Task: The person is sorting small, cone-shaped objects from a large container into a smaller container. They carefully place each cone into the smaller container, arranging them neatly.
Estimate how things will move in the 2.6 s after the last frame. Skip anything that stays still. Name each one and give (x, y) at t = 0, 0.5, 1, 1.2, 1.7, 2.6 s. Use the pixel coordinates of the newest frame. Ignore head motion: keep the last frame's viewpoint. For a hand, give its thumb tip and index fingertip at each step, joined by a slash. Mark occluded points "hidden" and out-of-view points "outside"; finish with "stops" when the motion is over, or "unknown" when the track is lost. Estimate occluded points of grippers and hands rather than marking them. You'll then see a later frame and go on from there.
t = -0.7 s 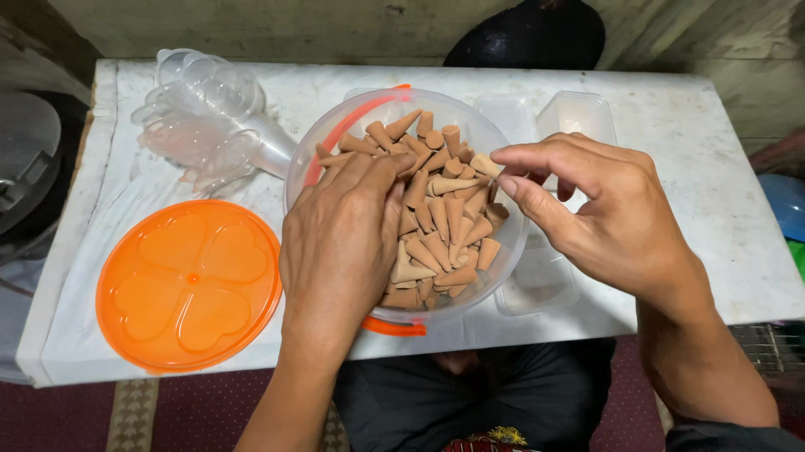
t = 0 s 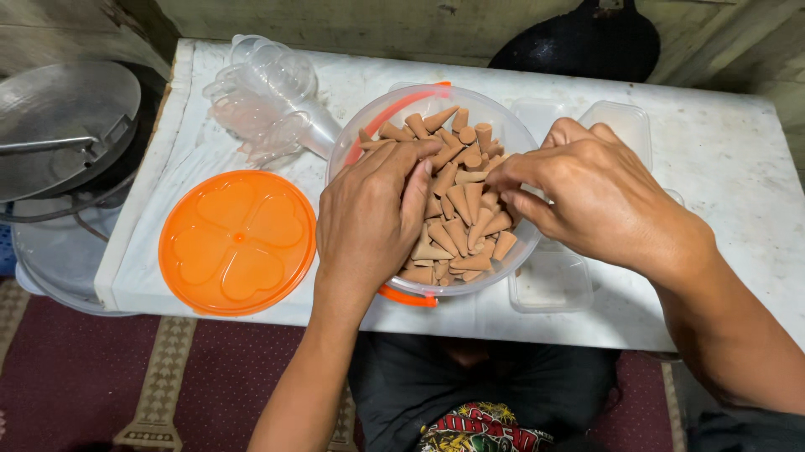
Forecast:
left hand: (422, 165)/(434, 147) (418, 163)/(433, 137) (395, 160)/(415, 130) (365, 165)/(382, 133) (311, 191)/(336, 158) (305, 205)/(327, 173)
right hand: (506, 200)/(492, 190) (518, 200)/(490, 206) (507, 187)/(487, 203) (505, 178)/(470, 186) (414, 202)/(368, 195) (428, 196)/(381, 205)

